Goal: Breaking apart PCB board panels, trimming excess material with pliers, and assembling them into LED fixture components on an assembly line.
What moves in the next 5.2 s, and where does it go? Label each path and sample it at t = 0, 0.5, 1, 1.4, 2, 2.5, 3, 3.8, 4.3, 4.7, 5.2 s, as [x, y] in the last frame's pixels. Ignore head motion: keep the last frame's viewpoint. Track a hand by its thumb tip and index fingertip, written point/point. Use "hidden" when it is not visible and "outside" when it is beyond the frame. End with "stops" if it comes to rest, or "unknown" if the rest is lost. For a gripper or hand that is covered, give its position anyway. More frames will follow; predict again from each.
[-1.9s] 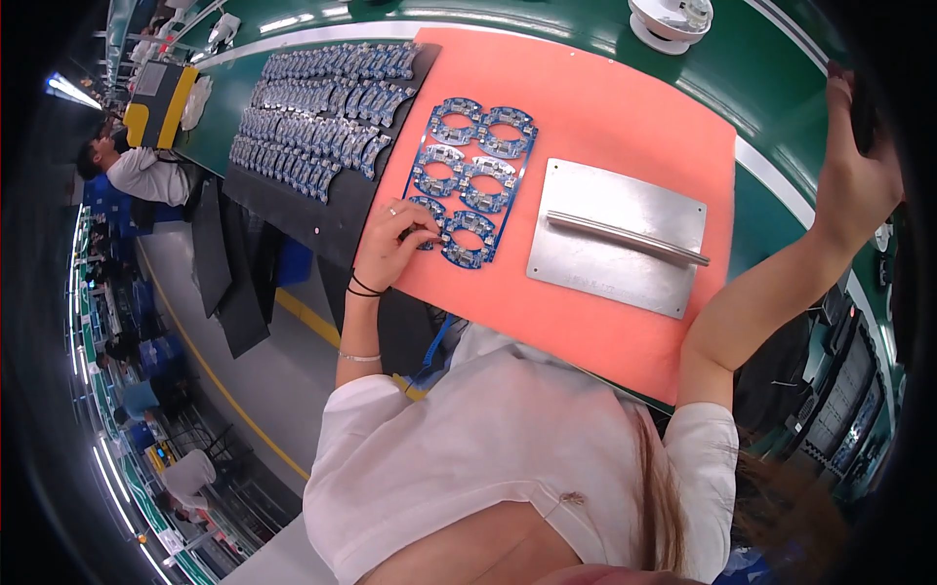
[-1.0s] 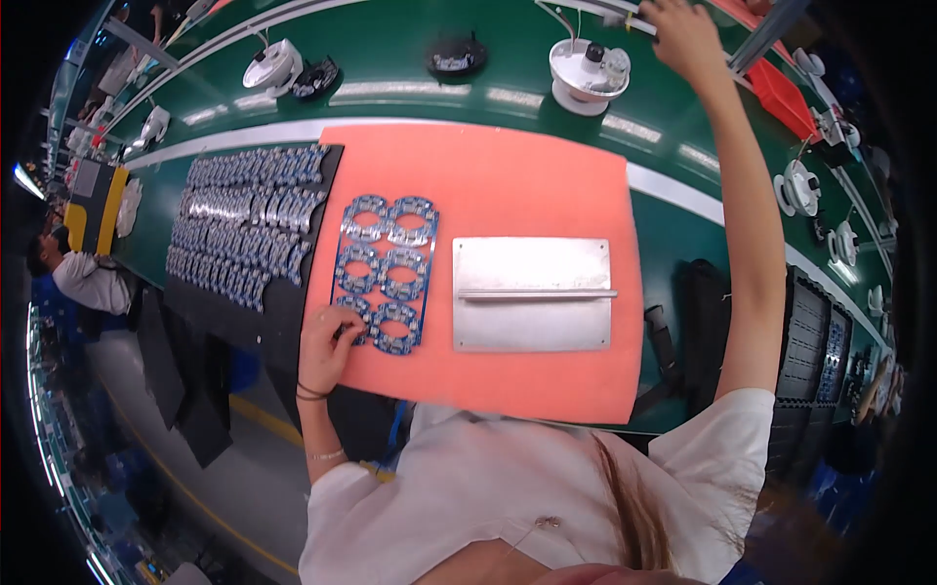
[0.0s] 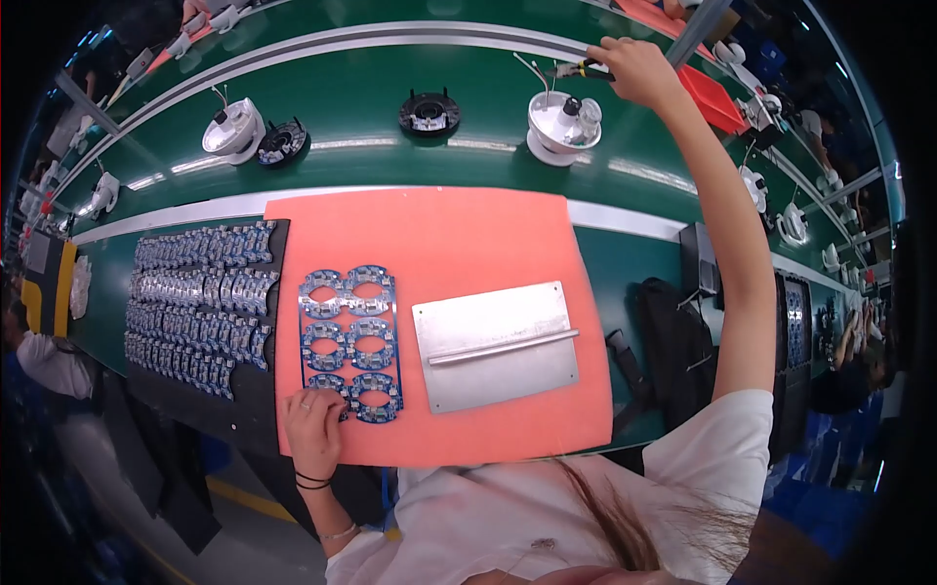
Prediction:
cutting pliers with black and yellow handles: [584, 69] [558, 176] [572, 114] [574, 268] [549, 450] [561, 453] [556, 449] [442, 471] [598, 347] [568, 326] [504, 57]
left hand: [336, 405]/[336, 405] [332, 407]/[332, 401] [334, 399]/[334, 393] [339, 396]/[338, 385] [334, 388]/[337, 380] [334, 386]/[339, 380] [336, 389]/[342, 384] [292, 458]/[284, 459] [327, 403]/[321, 400] [338, 388]/[329, 384] [308, 466]/[304, 464]
right hand: [616, 70]/[593, 49] [590, 182]/[572, 152] [565, 132]/[566, 93] [594, 137]/[603, 114] [570, 441]/[558, 428] [573, 439]/[565, 432] [575, 433]/[559, 430] [455, 458]/[437, 449] [606, 349]/[599, 331] [578, 323]/[573, 305] [542, 59]/[523, 34]

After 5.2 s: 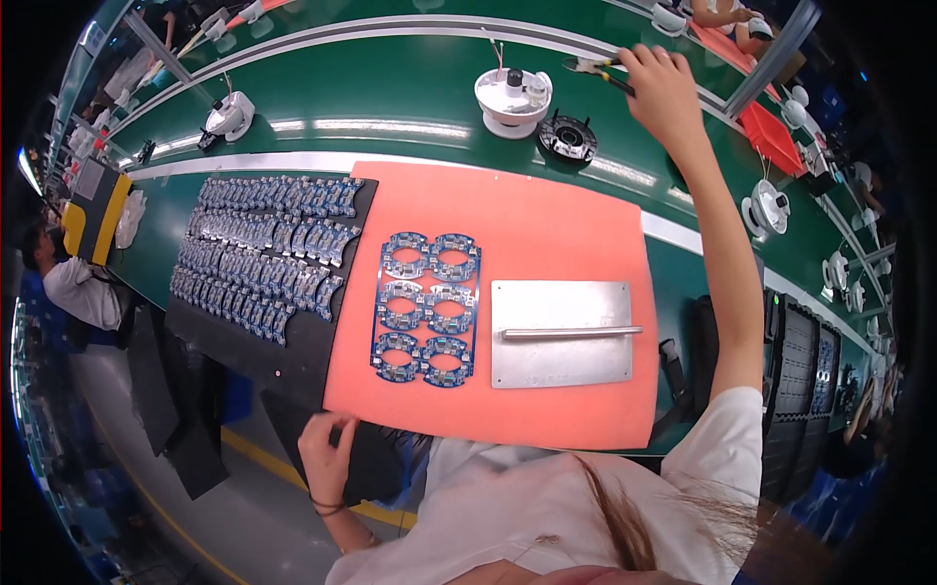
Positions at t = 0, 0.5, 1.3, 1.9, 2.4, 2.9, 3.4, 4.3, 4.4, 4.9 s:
cutting pliers with black and yellow handles: [605, 70] [533, 64] [565, 65] [570, 100] [597, 108] [362, 374] [591, 313] [623, 359] [626, 359] [641, 355]
left hand: [350, 423]/[346, 420] [334, 402]/[336, 397] [351, 383]/[353, 376] [362, 375]/[365, 370] [355, 386]/[357, 378] [281, 448]/[280, 439] [382, 361]/[372, 353] [389, 353]/[382, 344] [389, 353]/[381, 343] [377, 359]/[373, 354]
right hand: [638, 78]/[624, 53] [565, 61]/[538, 47] [589, 78]/[578, 57] [577, 120]/[583, 102] [583, 131]/[592, 119] [373, 394]/[362, 370] [560, 342]/[555, 312] [591, 383]/[603, 366] [593, 382]/[604, 364] [603, 375]/[615, 355]

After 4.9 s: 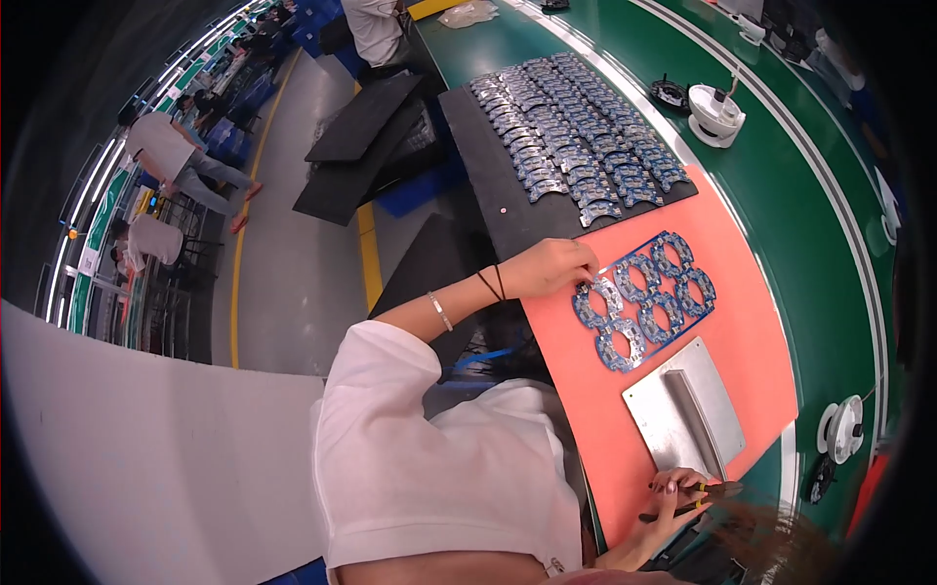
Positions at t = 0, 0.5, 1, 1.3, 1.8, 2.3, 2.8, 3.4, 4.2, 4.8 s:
cutting pliers with black and yellow handles: [698, 499] [688, 497] [684, 517] [677, 519] [687, 538] [690, 536] [697, 532] [701, 529] [693, 544] [687, 552]
blue PCB panel of ring-shaped boards: [647, 297] [647, 294] [660, 301] [694, 301] [732, 349] [743, 364] [740, 358] [733, 354] [760, 424] [731, 388]
left hand: [585, 282]/[588, 275] [529, 272]/[539, 263] [633, 275]/[636, 261] [662, 258]/[668, 263] [703, 290]/[711, 287] [717, 309]/[728, 309] [707, 302]/[718, 298] [702, 296]/[713, 291] [772, 381]/[779, 380] [763, 341]/[755, 346]
right hand: [669, 478]/[688, 478] [657, 483]/[678, 480] [656, 501]/[672, 500] [653, 501]/[668, 501] [663, 517]/[679, 516] [665, 519]/[681, 517] [674, 515]/[687, 512] [676, 514]/[689, 511] [671, 523]/[685, 523] [667, 534]/[682, 529]

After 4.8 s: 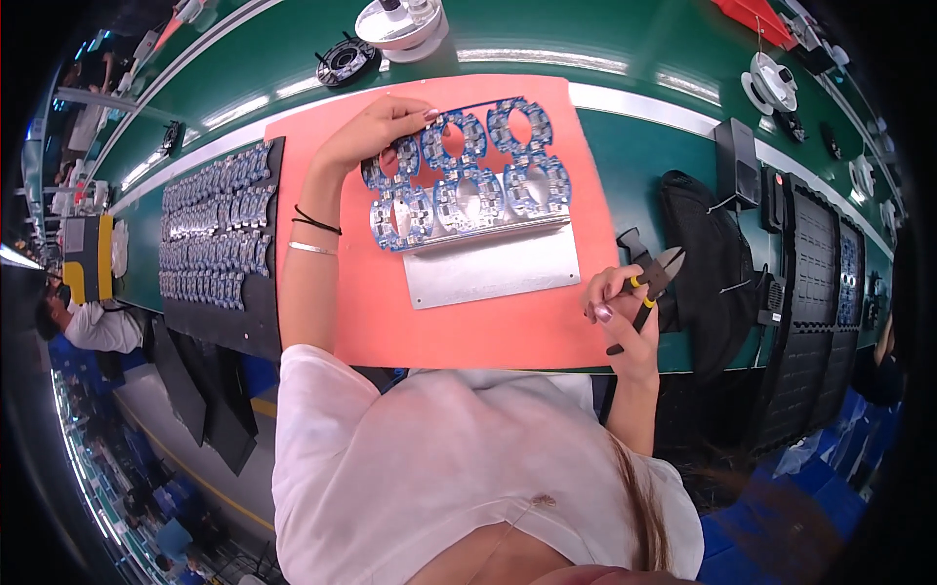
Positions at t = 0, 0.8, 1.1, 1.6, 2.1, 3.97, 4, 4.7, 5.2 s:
cutting pliers with black and yellow handles: [646, 290] [639, 248] [642, 247] [700, 121] outside [613, 200] [615, 198] [615, 201] [436, 339]
thin blue PCB edge strip: hidden [490, 233] [490, 233] [361, 401] hidden hidden hidden hidden hidden
left hand: [432, 115]/[442, 122] [410, 242]/[394, 253] [415, 238]/[401, 247] [302, 396]/[306, 405] [361, 360]/[363, 369] [373, 377]/[380, 376] [376, 373]/[383, 373] [393, 376]/[399, 373] [397, 388]/[401, 385]
right hand: [601, 313]/[611, 287] [596, 273]/[607, 248] [597, 270]/[609, 247] [681, 125]/[683, 108] outside [607, 218]/[608, 190] [611, 220]/[613, 192] [605, 212]/[617, 191] [422, 360]/[397, 326]

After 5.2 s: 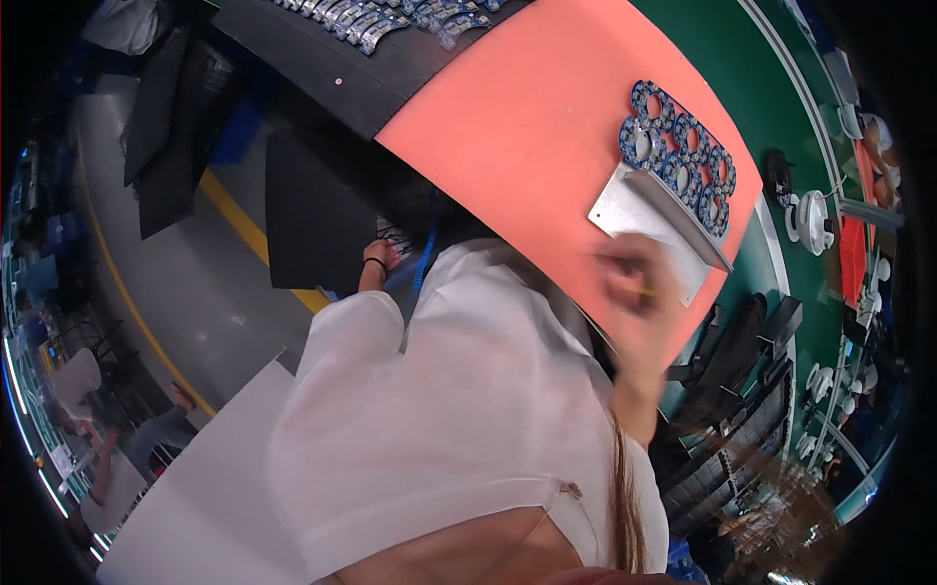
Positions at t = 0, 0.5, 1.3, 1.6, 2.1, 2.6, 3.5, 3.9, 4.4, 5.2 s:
cutting pliers with black and yellow handles: [632, 284] [610, 249] [734, 332] [741, 338] [745, 341] [743, 337] [742, 332] stops
blue PCB panel of ring-shaped boards: [681, 158] [681, 158] [704, 162] [766, 123] [732, 187] [730, 162] [740, 219] [756, 241] [776, 250] [760, 223]
left hand: [386, 238]/[392, 238] [324, 211]/[326, 208] [649, 128]/[641, 116] [709, 52]/[717, 35] [721, 87]/[714, 65] [715, 49]/[692, 21] [771, 268]/[787, 268] [791, 277]/[800, 275] [806, 275]/[822, 270] [781, 228]/[797, 220]
right hand: [589, 283]/[606, 240] [584, 260]/[598, 223] [717, 315]/[730, 313] [725, 314]/[738, 316] [725, 318]/[740, 319] [722, 316]/[738, 314] stops

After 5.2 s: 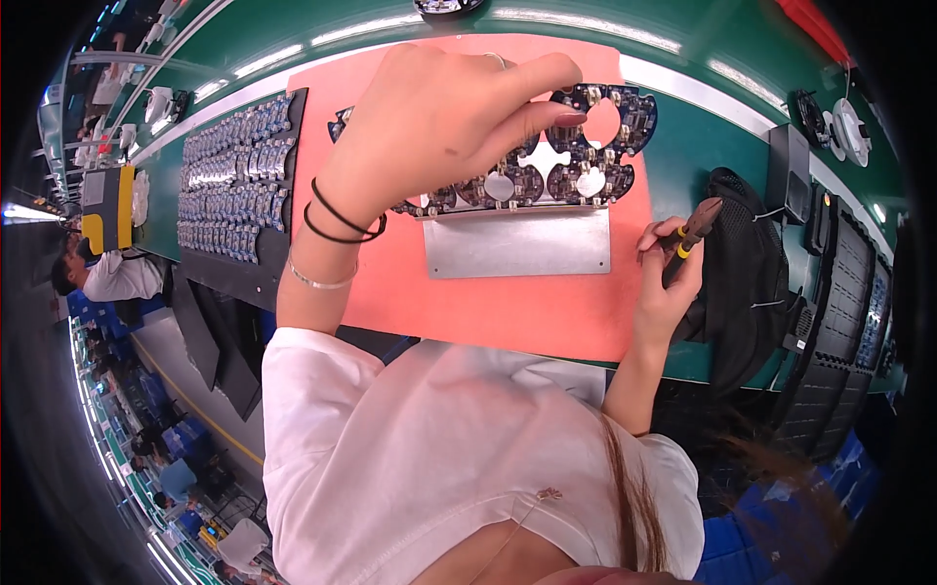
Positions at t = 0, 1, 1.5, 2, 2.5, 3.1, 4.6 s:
cutting pliers with black and yellow handles: [687, 240] [680, 238] [683, 239] [689, 232] [691, 225] [691, 226] [668, 251]
blue PCB panel of ring-shaped boards: [505, 151] [538, 129] stops
thin blue PCB edge strip: hidden [511, 209] [522, 208] [389, 309] hidden hidden hidden
left hand: [550, 117]/[557, 84] [544, 78]/[539, 79] [445, 208]/[421, 203] [291, 298]/[298, 319] [334, 366]/[330, 380] [398, 183]/[391, 171] [389, 199]/[393, 202]

